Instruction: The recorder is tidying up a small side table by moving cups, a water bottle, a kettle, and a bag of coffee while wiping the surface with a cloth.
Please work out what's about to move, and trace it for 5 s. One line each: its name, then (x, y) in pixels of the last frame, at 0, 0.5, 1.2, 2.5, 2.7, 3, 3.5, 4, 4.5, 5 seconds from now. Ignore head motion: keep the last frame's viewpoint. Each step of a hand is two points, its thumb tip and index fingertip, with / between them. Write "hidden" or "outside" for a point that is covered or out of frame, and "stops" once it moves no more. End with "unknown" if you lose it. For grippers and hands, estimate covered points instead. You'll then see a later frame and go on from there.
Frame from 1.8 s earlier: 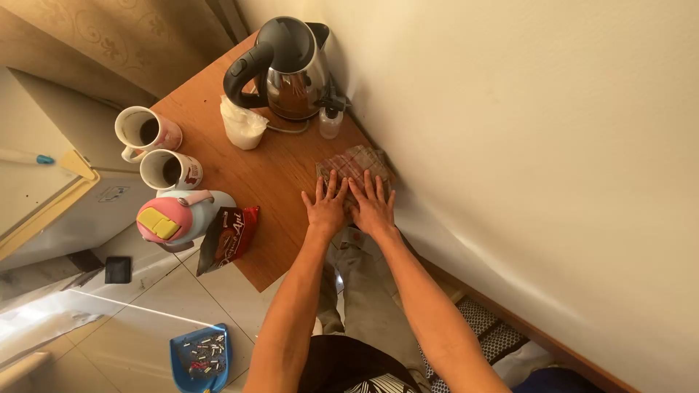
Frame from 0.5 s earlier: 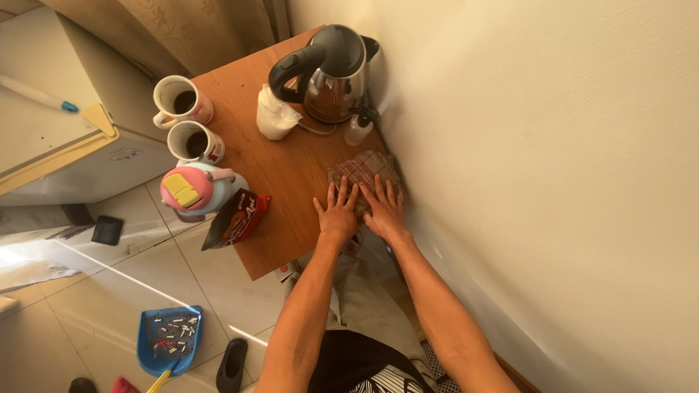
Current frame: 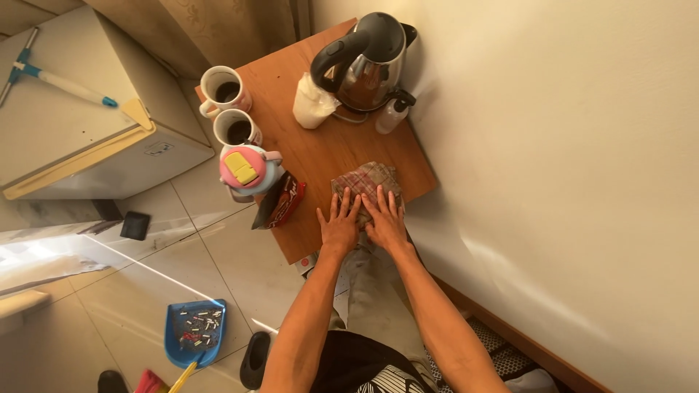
plaid cloth: (367, 190) (338, 206) stops
red and black coffee bag: (280, 202) (280, 202) (280, 202) (343, 189) (365, 180) (399, 169) (431, 149) (429, 145) (432, 144) (434, 153)
left hand: (357, 223)/(359, 196) (329, 240)/(330, 212) (291, 245)/(283, 245) (318, 196)/(316, 191) (344, 178)/(344, 173) (384, 151)/(384, 146) (434, 116)/(432, 112) (415, 140)/(401, 121) (420, 145)/(407, 126) (404, 163)/(394, 142)
right hand: (369, 228)/(364, 195) (343, 241)/(335, 210) (306, 211)/(305, 189) (368, 183)/(371, 180) (394, 181)/(397, 179) (427, 177)/(428, 180) (453, 165)/(453, 165) (434, 167)/(436, 164) (432, 168)/(431, 166) (422, 192)/(421, 187)

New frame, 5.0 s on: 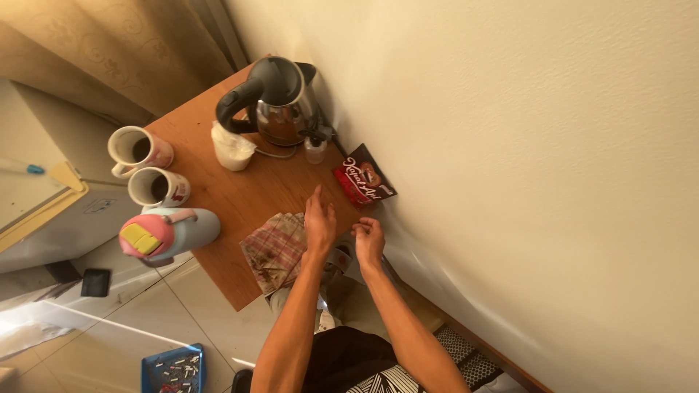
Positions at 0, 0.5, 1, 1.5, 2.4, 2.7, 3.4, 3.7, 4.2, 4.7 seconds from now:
plaid cloth: (276, 250) (283, 246) (256, 264) (244, 275) (246, 286) stops
blue water bottle with pink lid: (168, 234) (168, 234) (168, 234) (168, 234) (177, 252) (184, 244) (192, 211) (189, 204) stops
left hand: (330, 205)/(318, 185) (279, 272)/(272, 245) (250, 292)/(241, 265) (219, 296)/(217, 288) (176, 282)/(126, 260) (179, 277)/(131, 253) (183, 239)/(138, 214) (179, 231)/(130, 206) (183, 245)/(161, 241) (243, 206)/(226, 181)
right hand: (359, 227)/(360, 220) (290, 280)/(284, 254) (261, 304)/(253, 274) (233, 293)/(235, 279) (167, 287)/(175, 241) (171, 280)/(182, 233) (176, 242)/(183, 197) (176, 232)/(178, 189) (209, 210)/(209, 183) (233, 177)/(232, 161)

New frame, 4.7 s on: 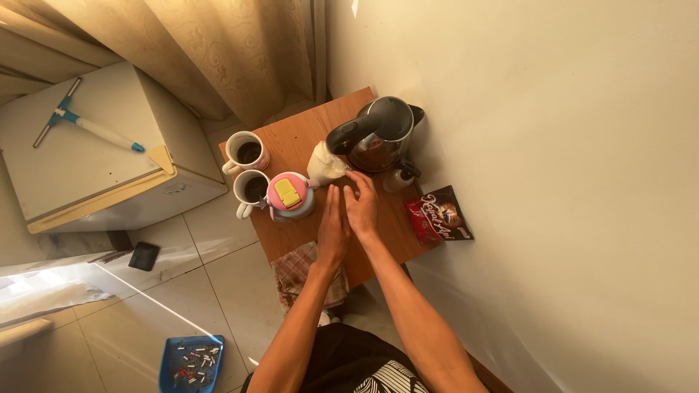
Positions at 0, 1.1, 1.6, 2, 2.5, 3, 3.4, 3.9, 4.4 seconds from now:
clear plastic bag of sugar: (325, 164) (333, 174) (346, 214) (338, 250) (328, 275) (330, 283) (345, 280) (374, 264) (391, 238)
left hand: (344, 211)/(335, 187) (348, 207)/(331, 183) (341, 233)/(327, 213) (332, 262)/(325, 239) (313, 279)/(317, 273) (317, 283)/(323, 279) (338, 280)/(342, 278) (379, 267)/(377, 244) (388, 233)/(390, 225)
right hand: (346, 185)/(347, 171) (351, 177)/(347, 175) (366, 217)/(363, 217) (359, 246)/(355, 244) (347, 270)/(342, 267) (344, 291)/(344, 284) (359, 282)/(348, 269) (397, 261)/(381, 255) (421, 229)/(413, 223)

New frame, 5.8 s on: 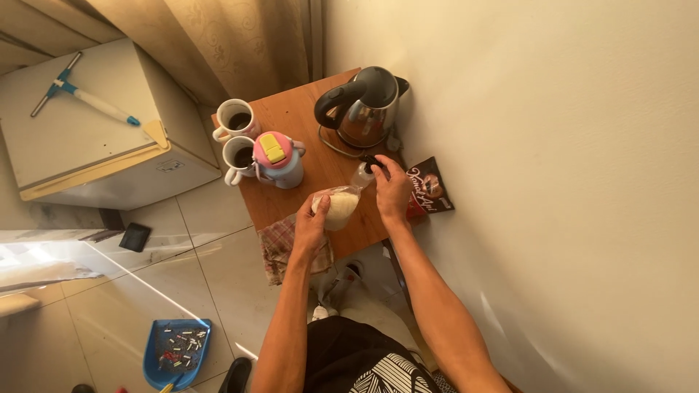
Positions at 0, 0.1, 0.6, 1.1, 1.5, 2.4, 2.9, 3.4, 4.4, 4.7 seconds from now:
plaid cloth: (287, 248) (287, 248) (287, 248) (287, 248) (287, 248) (299, 229) (302, 227) (343, 204) (357, 174) (355, 172)
clear plastic bag of sugar: (337, 207) (327, 213) (278, 238) (264, 250) (267, 252) (301, 244) (291, 250) (318, 230) (343, 185) (340, 182)
small clear spray bottle with black nozzle: (364, 175) (352, 181) (300, 197) (278, 208) (274, 199) stops
left hand: (325, 197)/(332, 193) (314, 204)/(322, 200) (262, 232)/(273, 225) (249, 242)/(261, 233) (254, 242)/(266, 235) (291, 233)/(300, 232) (278, 238)/(290, 238) (307, 218)/(316, 218) (329, 175)/(337, 176) (326, 172)/(335, 175)
right hand: (374, 166)/(377, 155) (358, 173)/(361, 162) (291, 202)/(295, 189) (264, 214)/(266, 201) (272, 210)/(274, 194) (311, 254)/(312, 231) (303, 258)/(305, 234) (345, 230)/(347, 205) (338, 209)/(364, 164) (342, 195)/(367, 159)

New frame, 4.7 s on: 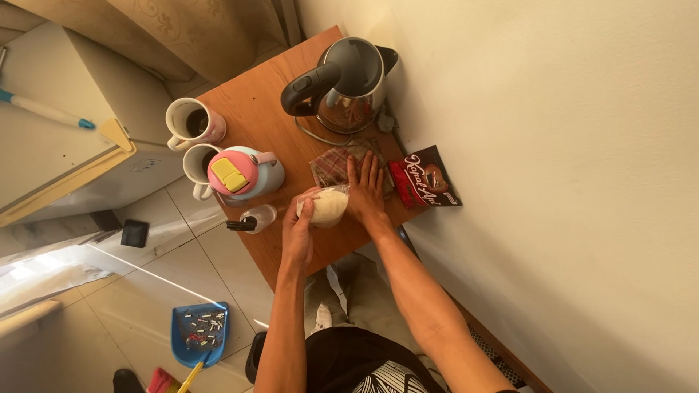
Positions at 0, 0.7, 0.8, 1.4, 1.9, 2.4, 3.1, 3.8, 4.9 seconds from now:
plaid cloth: (344, 169) (354, 225) (354, 229) (346, 207) (343, 190) (343, 225) (346, 216) (344, 183) (338, 229)
clear plastic bag of sugar: (325, 205) (324, 244) (323, 247) (311, 246) (310, 243) (311, 259) (313, 245) (314, 240) (305, 270)
left hand: (307, 199)/(319, 195) (308, 235)/(319, 227) (307, 238)/(317, 233) (296, 237)/(307, 234) (293, 236)/(302, 236) (294, 251)/(306, 247) (298, 236)/(309, 231) (297, 231)/(306, 232) (291, 261)/(303, 256)
right hand: (333, 199)/(354, 154) (328, 258)/(348, 222) (327, 261)/(349, 223) (335, 235)/(350, 193) (329, 214)/(348, 176) (329, 253)/(346, 212) (332, 244)/(347, 203) (330, 209)/(348, 169) (330, 257)/(338, 217)

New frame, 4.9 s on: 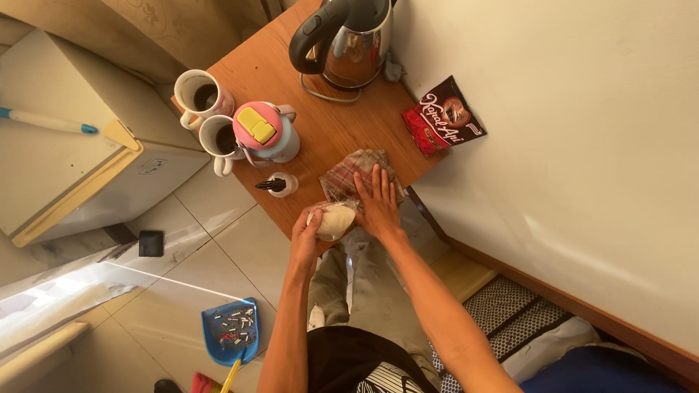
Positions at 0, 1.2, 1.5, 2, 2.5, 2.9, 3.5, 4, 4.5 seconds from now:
plaid cloth: (359, 181) (361, 140) stops
clear plastic bag of sugar: (333, 219) (368, 145) (388, 104) (396, 82) (386, 70) (386, 70) (397, 60) (407, 66) (410, 73)
left hand: (318, 210)/(329, 207) (354, 129)/(362, 129) (376, 88)/(379, 88) (399, 61)/(397, 63) (395, 83)/(365, 60) (400, 91)/(372, 59) (406, 85)/(378, 49) (409, 91)/(390, 49) (408, 98)/(396, 56)
right hand: (353, 215)/(357, 172) (391, 153)/(382, 132) (406, 111)/(408, 76) (410, 63)/(416, 66) (403, 57)/(407, 61) (405, 60)/(408, 58) (413, 70)/(416, 53) (425, 136)/(440, 139) (439, 142)/(448, 135)

